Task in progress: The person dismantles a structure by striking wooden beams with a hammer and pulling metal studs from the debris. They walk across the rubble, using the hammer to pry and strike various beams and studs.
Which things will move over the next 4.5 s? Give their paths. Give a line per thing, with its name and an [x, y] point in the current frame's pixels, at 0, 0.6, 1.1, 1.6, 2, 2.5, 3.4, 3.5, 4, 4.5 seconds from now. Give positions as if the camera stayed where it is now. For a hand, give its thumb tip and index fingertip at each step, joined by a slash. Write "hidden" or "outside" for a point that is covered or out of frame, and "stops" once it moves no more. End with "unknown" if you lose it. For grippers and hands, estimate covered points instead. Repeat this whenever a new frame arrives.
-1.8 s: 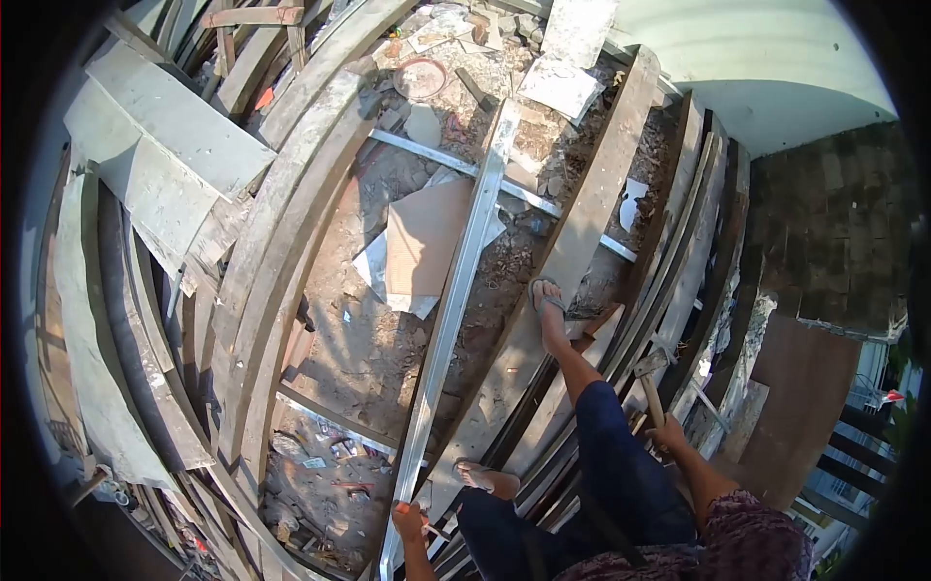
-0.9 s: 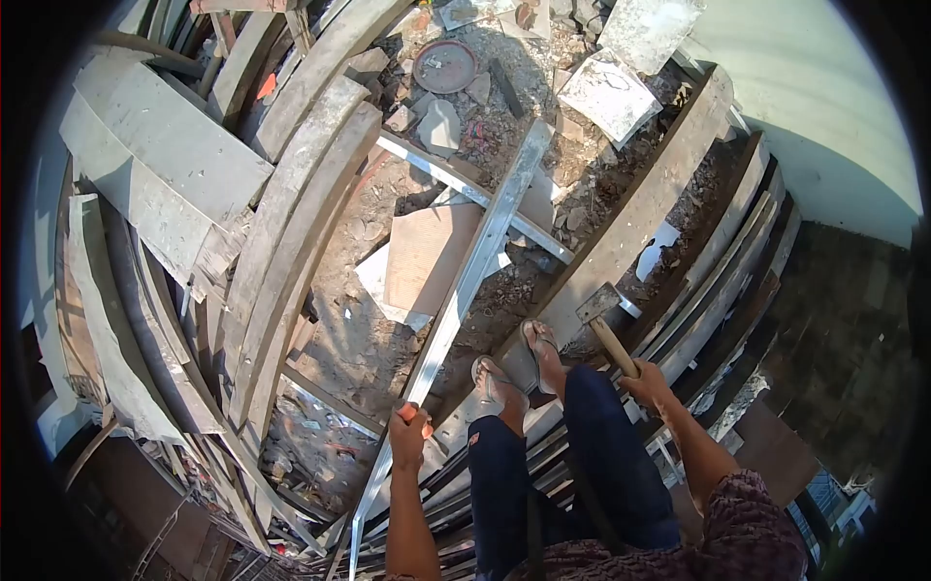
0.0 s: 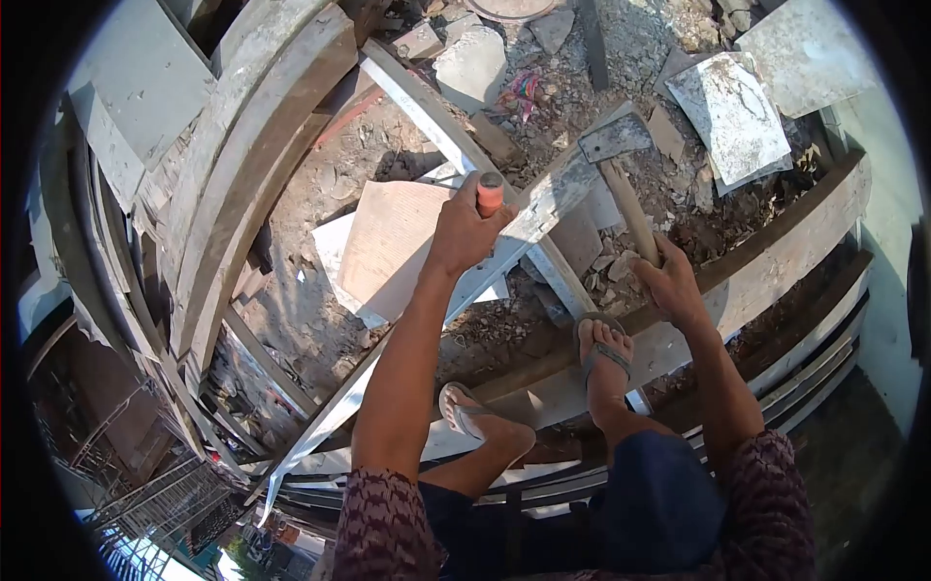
wooden-handled hatchet hammer: [626, 192] [738, 75] [631, 31] [614, 32] [518, 156] [508, 230] [350, 409] [354, 401] [362, 398] [362, 380]
orange-handled chisel: [489, 196] [484, 206] [476, 201] [472, 210] [448, 231] [401, 296] [416, 352] [423, 348] [425, 338] [430, 333]
left hand: [515, 203]/[486, 177] [496, 213]/[467, 183] [496, 210]/[478, 189] [492, 219]/[473, 196] [473, 230]/[458, 218] [389, 270]/[381, 278] [411, 340]/[410, 334] [419, 336]/[416, 331] [417, 331]/[417, 326] [421, 327]/[421, 321]
right hand: [635, 258]/[638, 248] [692, 147]/[698, 147] [653, 149]/[659, 141] [627, 131]/[633, 109] [610, 227]/[593, 185] [582, 272]/[579, 237] [333, 385]/[322, 373] [330, 382]/[328, 371] [330, 370]/[323, 372] [328, 352]/[323, 345]

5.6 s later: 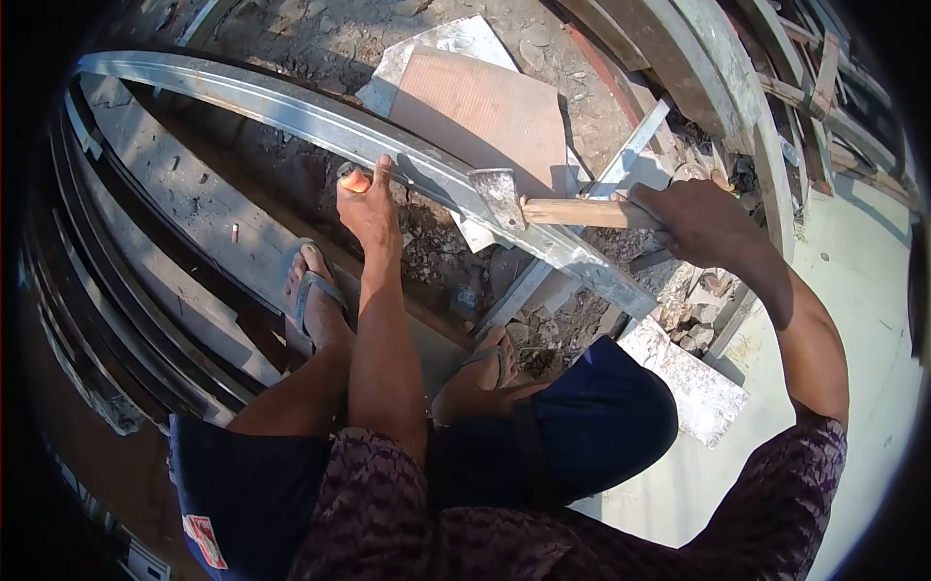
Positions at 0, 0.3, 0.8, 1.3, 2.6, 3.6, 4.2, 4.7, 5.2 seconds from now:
wooden-handled hatchet hammer: [560, 211] [494, 103] [472, 143] [643, 285] [520, 291] [448, 299] [525, 275] [600, 282] [657, 308]
orange-handled chisel: [354, 180] [360, 168] [362, 162] [361, 161] [638, 99] [418, 108] [422, 105] [419, 103] [410, 116]
long bent silver metal stud: [313, 119] [318, 115] [317, 112] [324, 119] [508, 203] [426, 147] [427, 142] [426, 140] [319, 85]
left hand: [384, 157]/[371, 171] [390, 151]/[376, 161] [389, 150]/[376, 161] [399, 148]/[378, 164] [632, 122]/[626, 90] [419, 133]/[415, 108] [423, 130]/[418, 108] [422, 124]/[413, 103] [412, 140]/[410, 116]
right hand: [661, 219]/[641, 184] [611, 165]/[590, 117] [594, 174]/[570, 129] [702, 301]/[696, 287] [532, 358]/[542, 340] [502, 342]/[507, 321] [532, 333]/[543, 316] [575, 324]/[583, 316] [616, 341]/[614, 342]

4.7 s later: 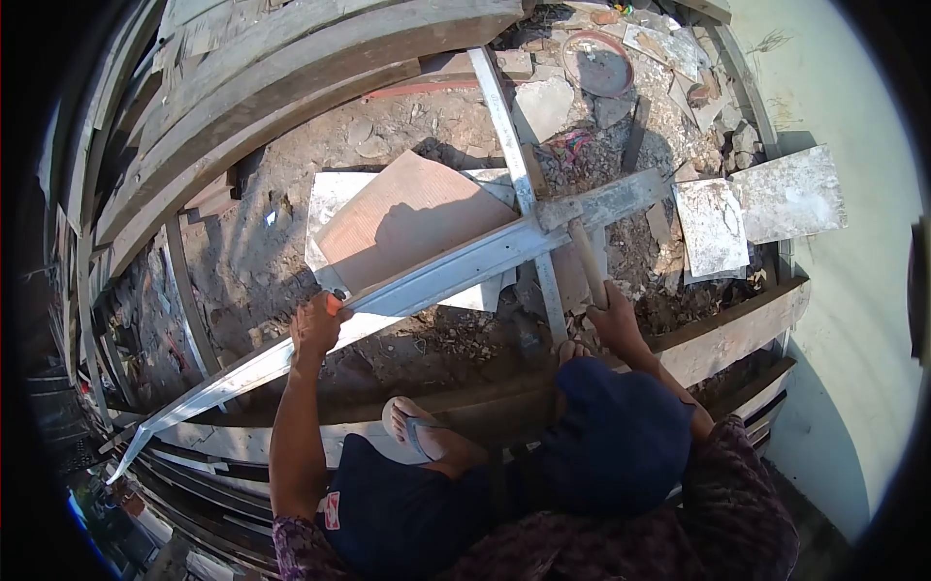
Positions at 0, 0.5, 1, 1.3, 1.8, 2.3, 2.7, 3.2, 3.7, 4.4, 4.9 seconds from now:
wooden-handled hatchet hammer: [579, 250] [628, 233] [576, 227] [551, 223] [498, 266] [510, 258] [483, 286] [376, 352] [224, 511] [121, 520] hidden
orange-handled chisel: [333, 302] [337, 315] [361, 345] [381, 369] [389, 408] [386, 389] [376, 390] [309, 493] outside outside outside
long bent silver metal stud: [359, 317] [278, 364] [242, 418] [241, 437] [255, 453] [257, 444] [244, 453] [249, 386] stops
left hand: [348, 310]/[332, 305] [353, 326]/[338, 314] [358, 359]/[353, 342] [374, 382]/[369, 369] [380, 415]/[375, 403] [385, 395]/[380, 387] [382, 401]/[371, 389] [319, 500]/[312, 497] outside outside outside
right hand: [592, 304]/[595, 289] [617, 301]/[621, 301] [591, 291]/[593, 279] [585, 275]/[588, 246] [558, 296]/[543, 263] [552, 297]/[552, 269] [537, 319]/[531, 293] [472, 390]/[441, 327] outside unknown

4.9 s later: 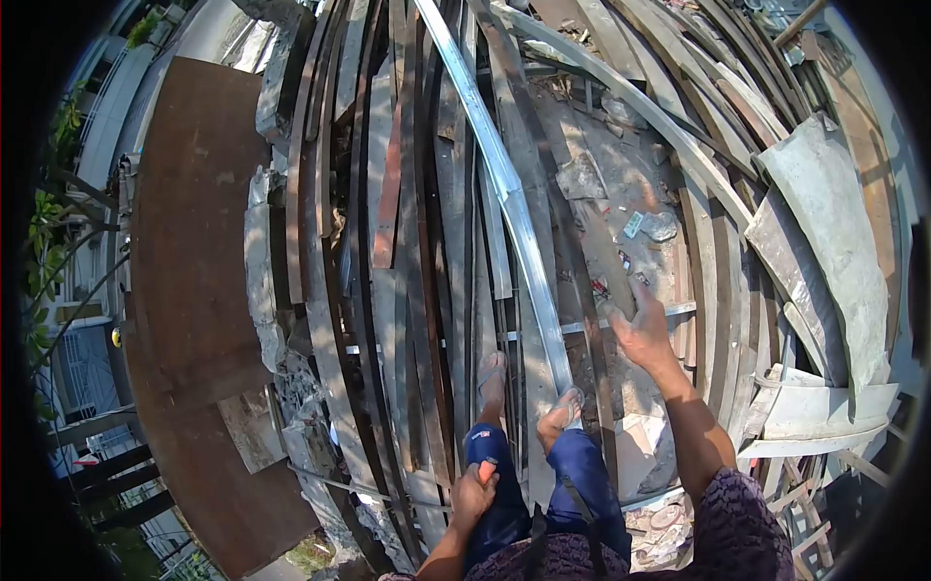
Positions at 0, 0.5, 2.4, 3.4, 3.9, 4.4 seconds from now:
wooden-handled hatchet hammer: [599, 235] [519, 213] [614, 472] [596, 567] [566, 579] outside
orange-handled chisel: [486, 472] [456, 451] [408, 447] [485, 489] [521, 451] [569, 447]
left hand: [495, 473]/[481, 469] [461, 451]/[453, 450] [423, 454]/[408, 443] [496, 503]/[487, 497] [530, 467]/[526, 448] [570, 465]/[564, 453]
right hand: [612, 306]/[621, 283] [523, 239]/[534, 231] [603, 509]/[608, 504] outside outside outside

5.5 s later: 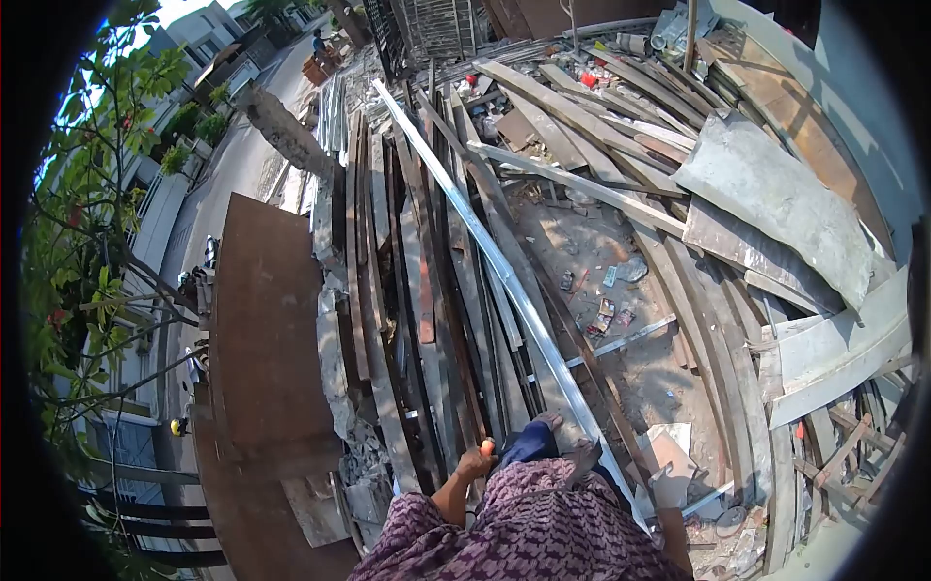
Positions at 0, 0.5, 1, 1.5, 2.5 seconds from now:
orange-handled chisel: [487, 447] [472, 482] [452, 502] [480, 541] [502, 553]
left hand: [497, 452]/[487, 452] [486, 484]/[475, 486] [460, 500]/[455, 504] [483, 536]/[487, 542] [505, 547]/[509, 554]
right hand: [654, 504]/[658, 504] [662, 493]/[668, 489] [624, 479]/[635, 479] [596, 455]/[607, 452] [576, 442]/[583, 440]

